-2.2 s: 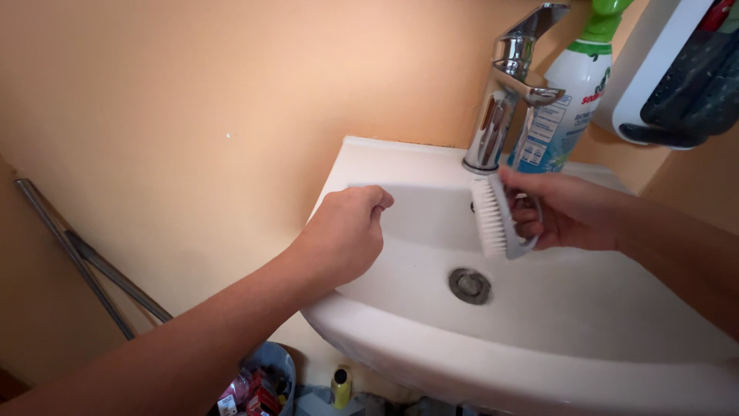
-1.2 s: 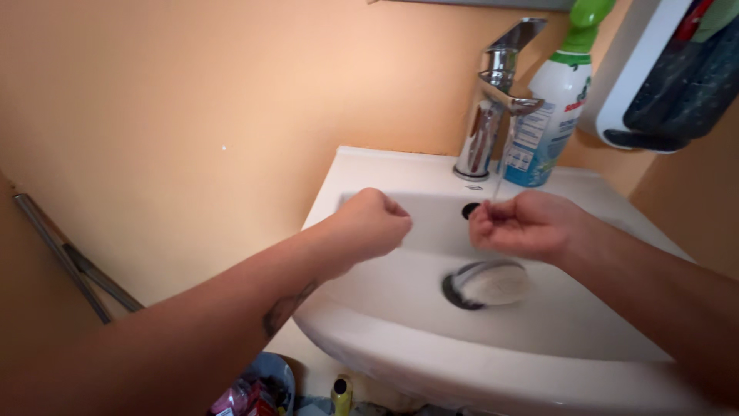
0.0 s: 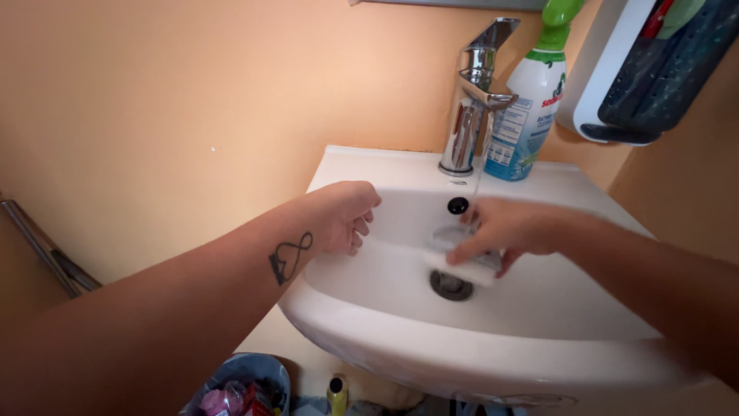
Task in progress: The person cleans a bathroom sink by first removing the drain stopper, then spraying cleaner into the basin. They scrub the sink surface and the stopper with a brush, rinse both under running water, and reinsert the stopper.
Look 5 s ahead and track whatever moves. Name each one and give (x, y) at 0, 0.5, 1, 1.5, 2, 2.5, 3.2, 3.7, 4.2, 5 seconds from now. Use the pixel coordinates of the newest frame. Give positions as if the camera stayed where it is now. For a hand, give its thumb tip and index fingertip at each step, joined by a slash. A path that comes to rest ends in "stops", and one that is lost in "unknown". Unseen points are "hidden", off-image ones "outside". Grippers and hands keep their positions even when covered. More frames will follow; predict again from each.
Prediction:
gray scrub brush with white bristles: (464, 255) (471, 199) (523, 207) (575, 225) (578, 226) (576, 231) (568, 253) (511, 238) (491, 234) (450, 284)
left hand: (375, 199)/(375, 223) (401, 210)/(398, 232) (481, 221)/(478, 222) (486, 174)/(486, 172) (477, 185)/(463, 179) (471, 196)/(485, 191) (477, 204)/(489, 231) (456, 190)/(471, 217) (437, 184)/(428, 204) (358, 160)/(370, 191)
right hand: (447, 258)/(465, 229) (489, 181)/(460, 188) (511, 199)/(504, 201) (562, 212)/(556, 217) (566, 213)/(556, 216) (569, 218)/(555, 224) (545, 243)/(561, 252) (495, 231)/(503, 239) (478, 210)/(487, 240) (410, 293)/(413, 270)

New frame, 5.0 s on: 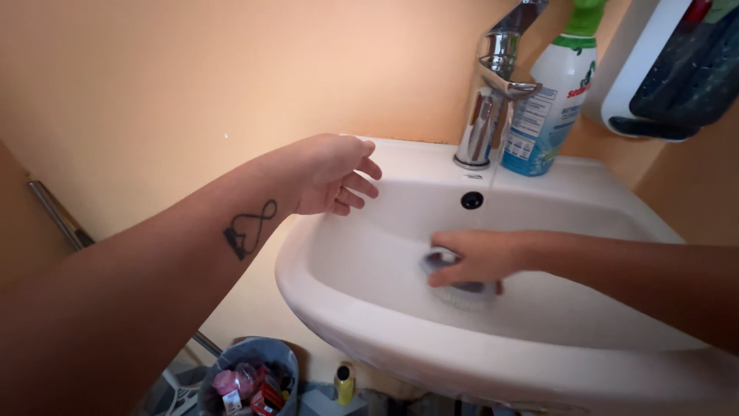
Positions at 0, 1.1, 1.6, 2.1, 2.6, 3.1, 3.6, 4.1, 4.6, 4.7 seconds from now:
gray scrub brush with white bristles: (457, 277) (377, 269) (397, 270) (475, 264) (404, 274) (421, 240) (462, 254) (523, 299) (476, 288) (467, 277)
left hand: (367, 146)/(379, 179) (341, 144)/(363, 181) (345, 163)/(361, 186) (393, 305)/(391, 306) (360, 167)/(366, 183) (353, 166)/(363, 186) (357, 170)/(359, 196) (362, 172)/(360, 204) (360, 175)/(358, 216) (361, 172)/(358, 209)
right hand: (416, 285)/(422, 262) (375, 293)/(346, 262) (399, 293)/(364, 271) (458, 269)/(452, 255) (395, 302)/(388, 271) (402, 256)/(408, 226) (446, 262)/(451, 239) (484, 269)/(516, 289) (457, 280)/(491, 295) (438, 260)/(461, 266)

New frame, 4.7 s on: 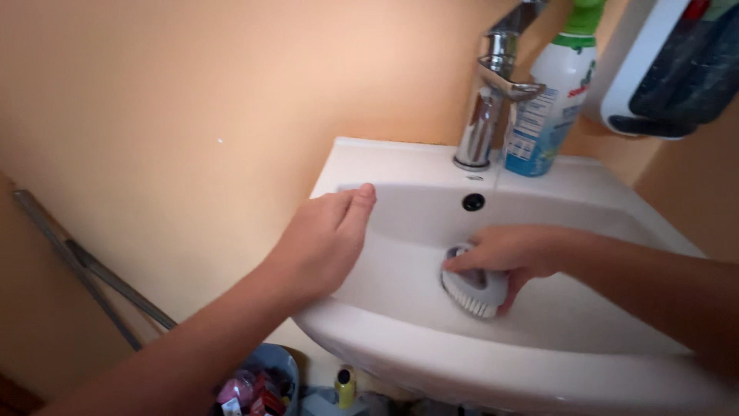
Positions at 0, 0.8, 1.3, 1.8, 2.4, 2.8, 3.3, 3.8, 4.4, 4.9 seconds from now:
gray scrub brush with white bristles: (475, 283) (481, 274) (481, 274) (517, 256) (496, 223) (506, 274) (524, 289) stops
left hand: (368, 182)/(364, 219) (368, 185)/(355, 232) (368, 188)/(358, 232) (369, 190)/(355, 235) (371, 194)/(352, 240) (371, 196)/(355, 240) (376, 202)/(362, 238) (380, 209)/(369, 239) (379, 270)/(373, 274) (380, 272)/(372, 275)
right hand: (443, 266)/(466, 270) (494, 160)/(498, 149) (512, 198)/(509, 212) (510, 247)/(521, 244) (502, 210)/(502, 223) (491, 272)/(514, 261) (473, 196)/(467, 197) (452, 168)/(434, 181) (494, 176)/(492, 165) (477, 179)/(463, 197)

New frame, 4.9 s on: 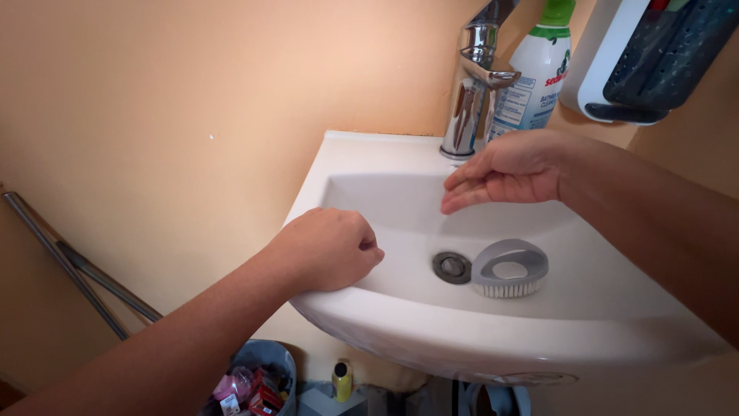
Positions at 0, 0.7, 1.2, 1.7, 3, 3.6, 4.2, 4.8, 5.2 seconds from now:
gray scrub brush with white bristles: (509, 268) (507, 272) (553, 285) (467, 265) (446, 247) (448, 243) (439, 238) (443, 246) (518, 264)
right hand: (463, 167)/(451, 185) (504, 267)/(493, 249) (552, 302)/(556, 280) (480, 290)/(472, 276) (450, 268)/(445, 253) (456, 262)/(451, 247) (447, 258)/(440, 242) (451, 257)/(437, 241) (509, 273)/(505, 264)

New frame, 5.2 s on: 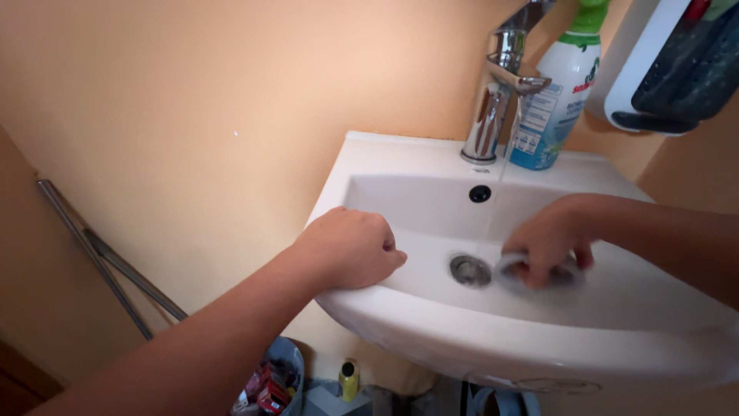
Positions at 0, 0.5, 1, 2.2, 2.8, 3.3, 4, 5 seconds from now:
gray scrub brush with white bristles: (538, 273) (512, 266) (502, 260) (456, 249) (462, 261) (476, 275) (521, 270) (508, 284)
left hand: (395, 259)/(382, 260) (394, 261)/(378, 262) (397, 262)/(382, 263) (399, 262)/(382, 263) (399, 263)/(381, 263) (398, 264)/(383, 267) (398, 266)/(381, 268) (459, 225)/(453, 242)
right hand: (526, 282)/(522, 273) (507, 277)/(486, 257) (500, 270)/(495, 263) (455, 264)/(443, 240) (456, 275)/(456, 263) (444, 267)/(466, 270) (490, 281)/(504, 273) (484, 241)/(478, 244)

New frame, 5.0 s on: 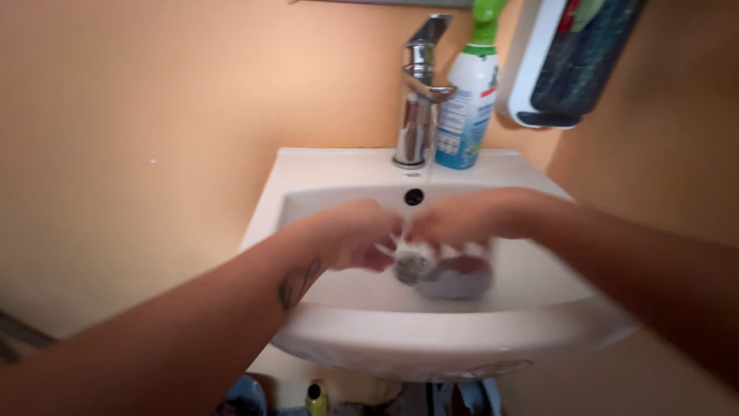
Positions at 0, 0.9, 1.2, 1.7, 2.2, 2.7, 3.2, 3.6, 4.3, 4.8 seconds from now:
gray scrub brush with white bristles: (454, 273) (436, 263) (436, 263) (436, 263) (436, 263) (436, 263) (436, 263) (436, 263) (431, 249) (408, 248)
left hand: (400, 223)/(397, 240) (409, 175)/(422, 186) (430, 177)/(449, 189) (416, 165)/(426, 153) (416, 165)/(449, 172) (424, 181)/(444, 178) (431, 168)/(444, 174) (404, 212)/(413, 217) (459, 222)/(451, 231) (429, 216)/(413, 225)
right hand: (422, 236)/(419, 239) (490, 147)/(478, 152) (532, 159)/(526, 175) (436, 164)/(431, 155) (472, 143)/(469, 135) (547, 226)/(549, 240) (445, 252)/(462, 274) (431, 171)/(426, 166) (449, 164)/(439, 175) (417, 175)/(411, 174)

